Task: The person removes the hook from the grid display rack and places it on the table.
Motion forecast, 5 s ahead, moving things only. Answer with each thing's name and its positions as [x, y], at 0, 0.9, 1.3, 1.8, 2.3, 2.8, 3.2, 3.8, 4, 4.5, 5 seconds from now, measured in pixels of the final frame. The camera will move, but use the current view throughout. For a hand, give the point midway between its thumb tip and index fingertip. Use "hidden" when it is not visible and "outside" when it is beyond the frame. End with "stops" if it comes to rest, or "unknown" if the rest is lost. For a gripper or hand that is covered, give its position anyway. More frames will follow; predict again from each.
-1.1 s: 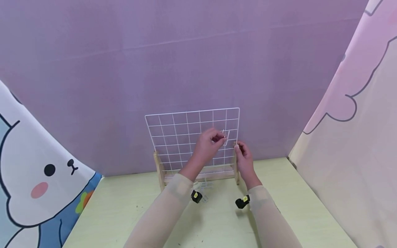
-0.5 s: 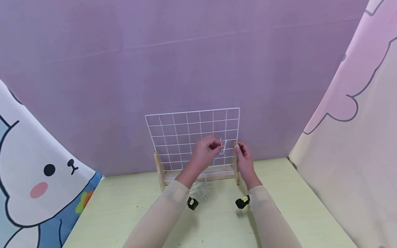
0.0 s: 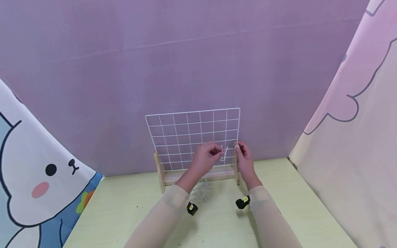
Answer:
white wire hook: [224, 154] [223, 162] [223, 166] [222, 173] [221, 179] [220, 184] [219, 189] [219, 192] stops
left hand: [223, 153] [222, 162] [221, 166] [220, 172] [220, 178] [219, 182] [218, 185] [219, 188] stops

